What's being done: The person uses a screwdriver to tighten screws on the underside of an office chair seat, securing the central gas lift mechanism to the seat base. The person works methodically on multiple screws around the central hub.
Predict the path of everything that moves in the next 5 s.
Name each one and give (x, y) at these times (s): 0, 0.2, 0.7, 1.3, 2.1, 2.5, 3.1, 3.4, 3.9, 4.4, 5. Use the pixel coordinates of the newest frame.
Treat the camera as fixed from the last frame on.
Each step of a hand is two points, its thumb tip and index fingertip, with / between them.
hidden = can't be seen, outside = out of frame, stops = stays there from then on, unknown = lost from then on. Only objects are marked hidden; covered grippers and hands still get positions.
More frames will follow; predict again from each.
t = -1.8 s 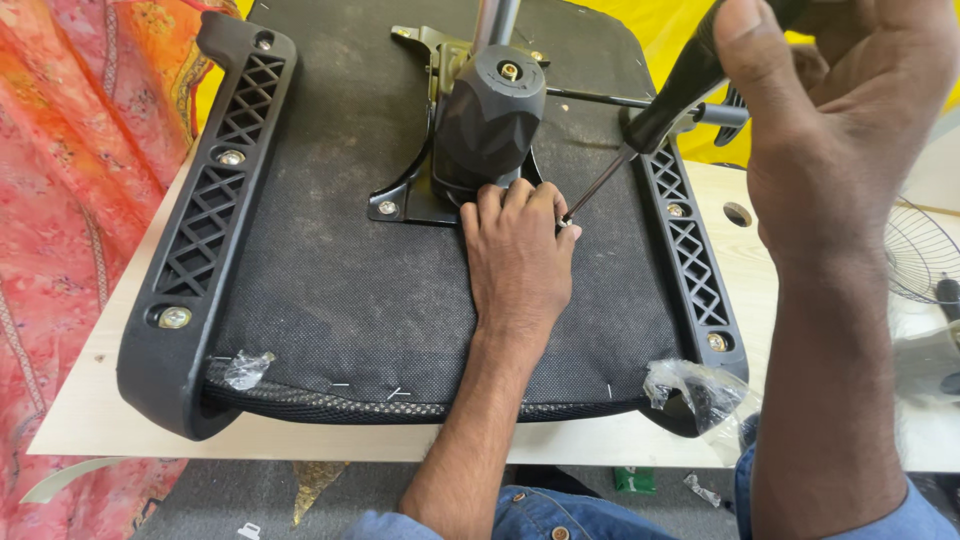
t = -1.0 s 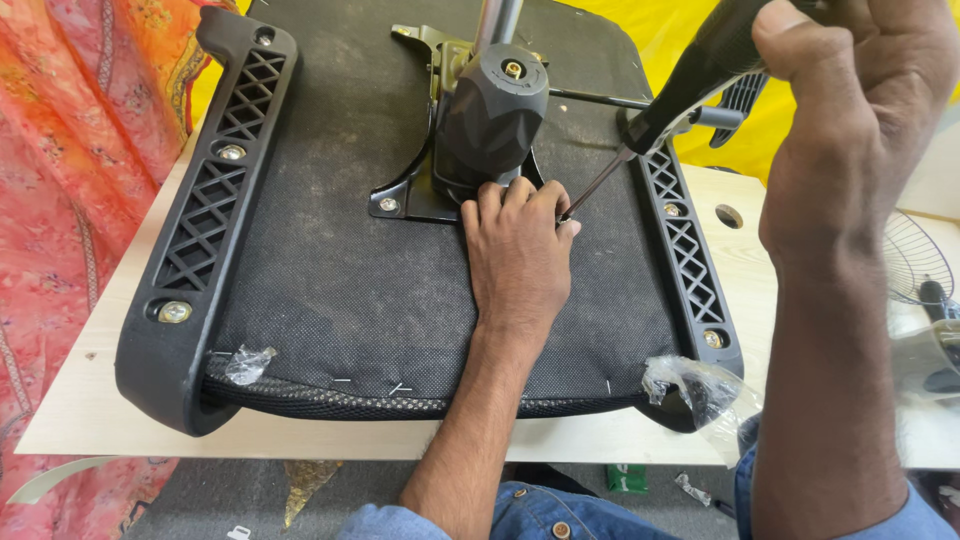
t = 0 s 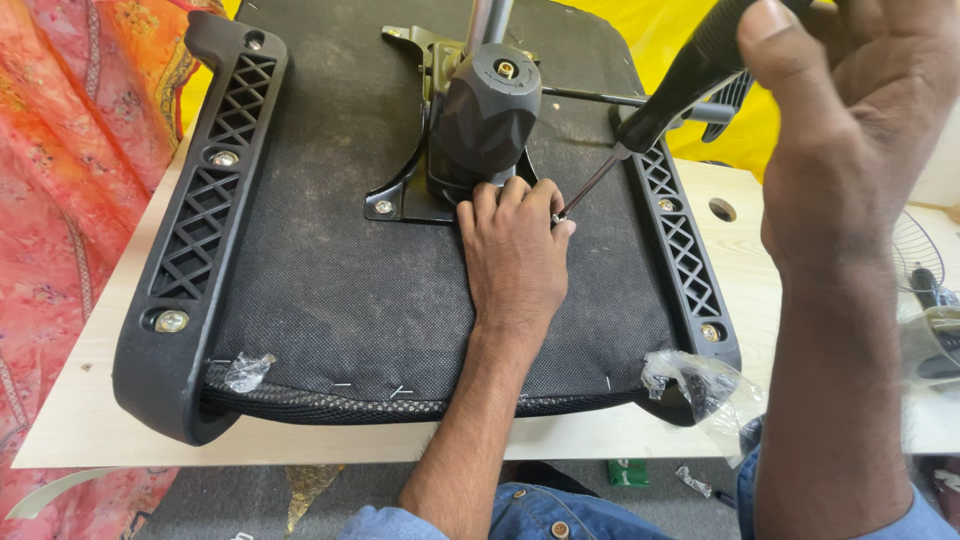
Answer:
right hand: (761, 40)/outside (763, 47)/(786, 8) (773, 37)/(786, 9) (760, 34)/outside (730, 58)/outside (735, 34)/outside (774, 46)/(788, 3) (747, 48)/outside (724, 53)/(767, 1) (747, 37)/outside (722, 56)/outside

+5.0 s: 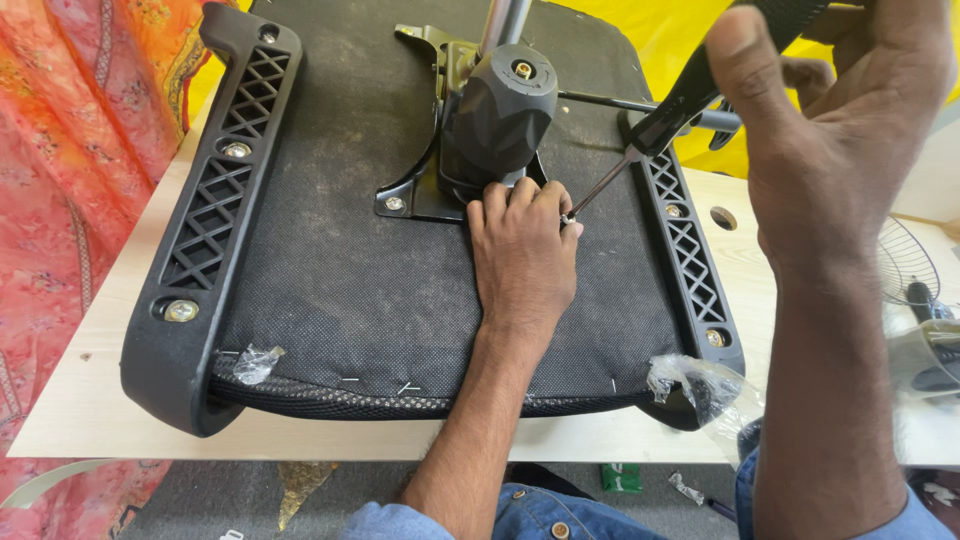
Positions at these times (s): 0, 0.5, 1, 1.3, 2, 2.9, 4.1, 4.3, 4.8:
black-handled screwdriver: (679, 102) (682, 93) (685, 89) (691, 92) (706, 96) (707, 103) (686, 97) stops
right hand: (742, 62)/outside (738, 52)/outside (727, 64)/outside (720, 54)/outside (782, 37)/outside (806, 46)/outside (787, 32)/outside (744, 33)/outside (749, 41)/outside

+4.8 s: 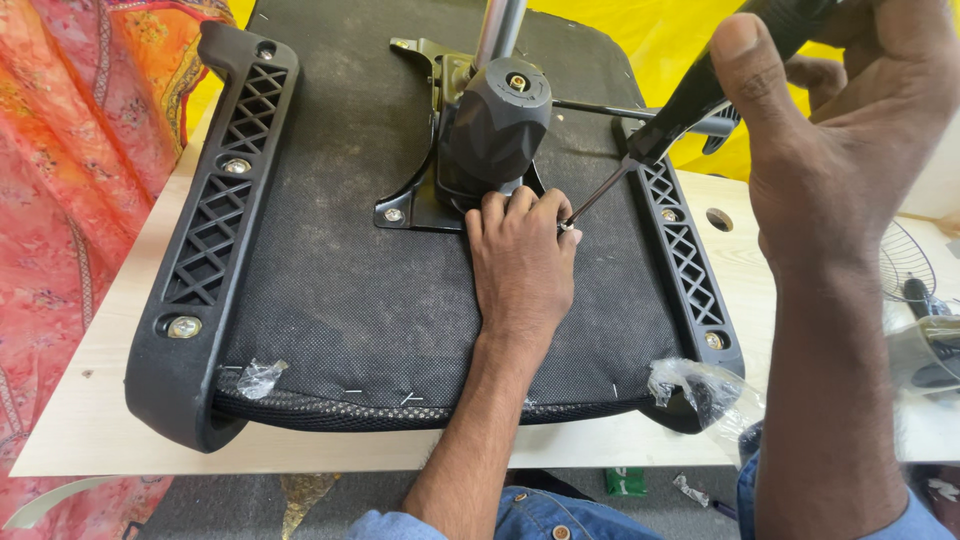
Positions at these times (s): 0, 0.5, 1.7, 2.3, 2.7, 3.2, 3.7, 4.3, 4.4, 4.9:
right hand: (737, 54)/outside (760, 90)/(814, 19) (762, 57)/outside (789, 70)/outside (766, 73)/(810, 16) (771, 64)/(805, 18) (744, 71)/outside (744, 76)/(793, 8) (736, 72)/(786, 1) (734, 69)/(786, 3)

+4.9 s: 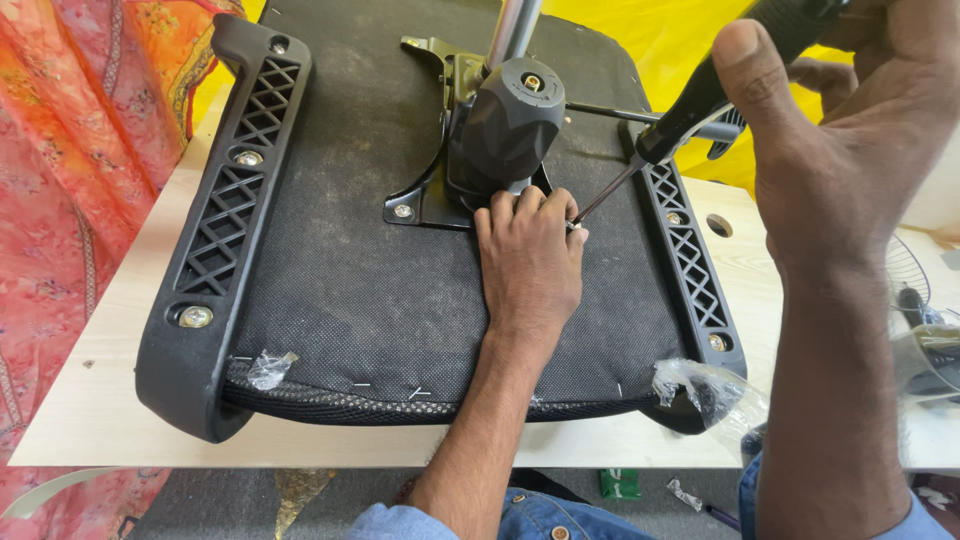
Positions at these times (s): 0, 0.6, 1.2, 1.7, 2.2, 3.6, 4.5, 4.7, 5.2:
black-handled screwdriver: (687, 110) (685, 103) (720, 111) (726, 122) (700, 96) (735, 103) (714, 101) stops
right hand: (749, 69)/(804, 4) (734, 37)/(773, 12) (795, 54)/(822, 27) (774, 83)/(815, 45) (763, 39)/(785, 43) (813, 39)/(825, 1) (794, 26)/(805, 10) (774, 46)/(803, 1) (760, 64)/(810, 1)

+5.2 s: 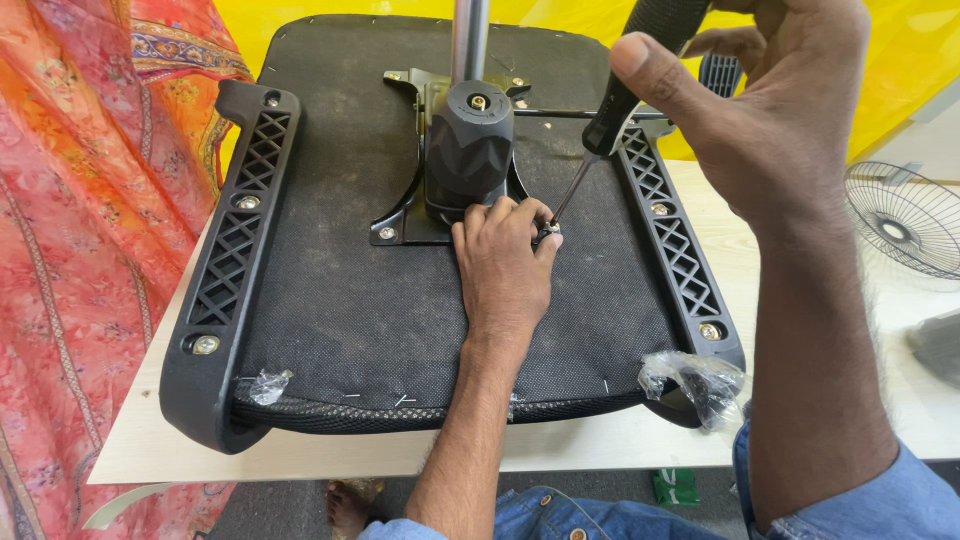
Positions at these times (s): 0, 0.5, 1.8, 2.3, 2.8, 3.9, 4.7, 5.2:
black-handled screwdriver: (617, 104) (620, 100) (613, 94) (587, 86) (589, 89) (599, 88) (618, 94) (625, 95)
left hand: (562, 241)/(550, 228) (562, 242)/(550, 229) (563, 243)/(551, 232) (565, 232)/(549, 219) (571, 213)/(562, 198) (580, 220)/(568, 210) (578, 224)/(567, 217) (586, 230)/(561, 218)
right hand: (650, 63)/(679, 1) (643, 54)/outside (605, 78)/outside (559, 115)/(590, 63) (588, 127)/(602, 52) (587, 120)/(597, 79) (595, 125)/(631, 62) (584, 117)/(621, 69)

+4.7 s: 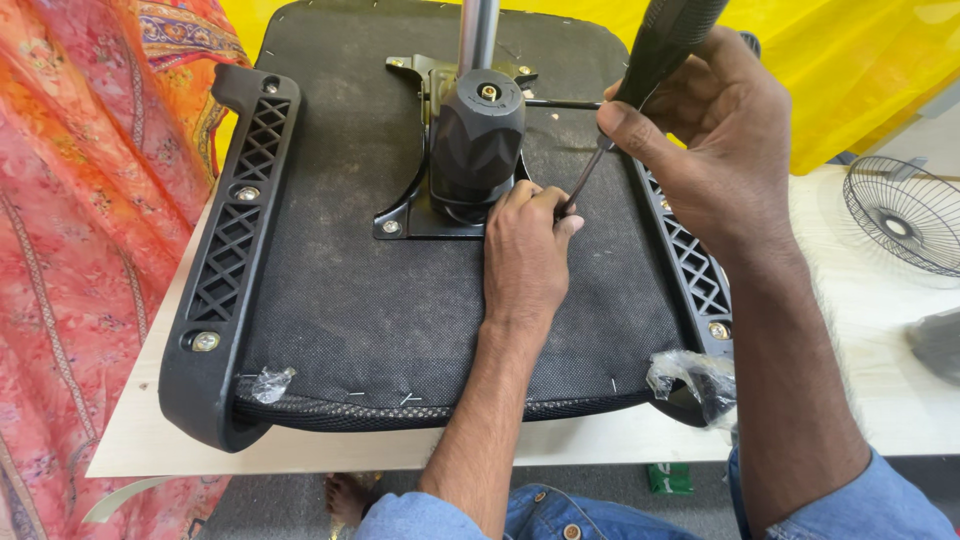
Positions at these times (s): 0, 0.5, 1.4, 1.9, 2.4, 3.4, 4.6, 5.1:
right hand: (608, 123)/(647, 57) (596, 114)/(636, 64) (609, 110)/(637, 56) (592, 101)/(643, 52) (636, 106)/(650, 33) (611, 116)/(665, 30) (607, 117)/(671, 34) (612, 106)/(661, 31)

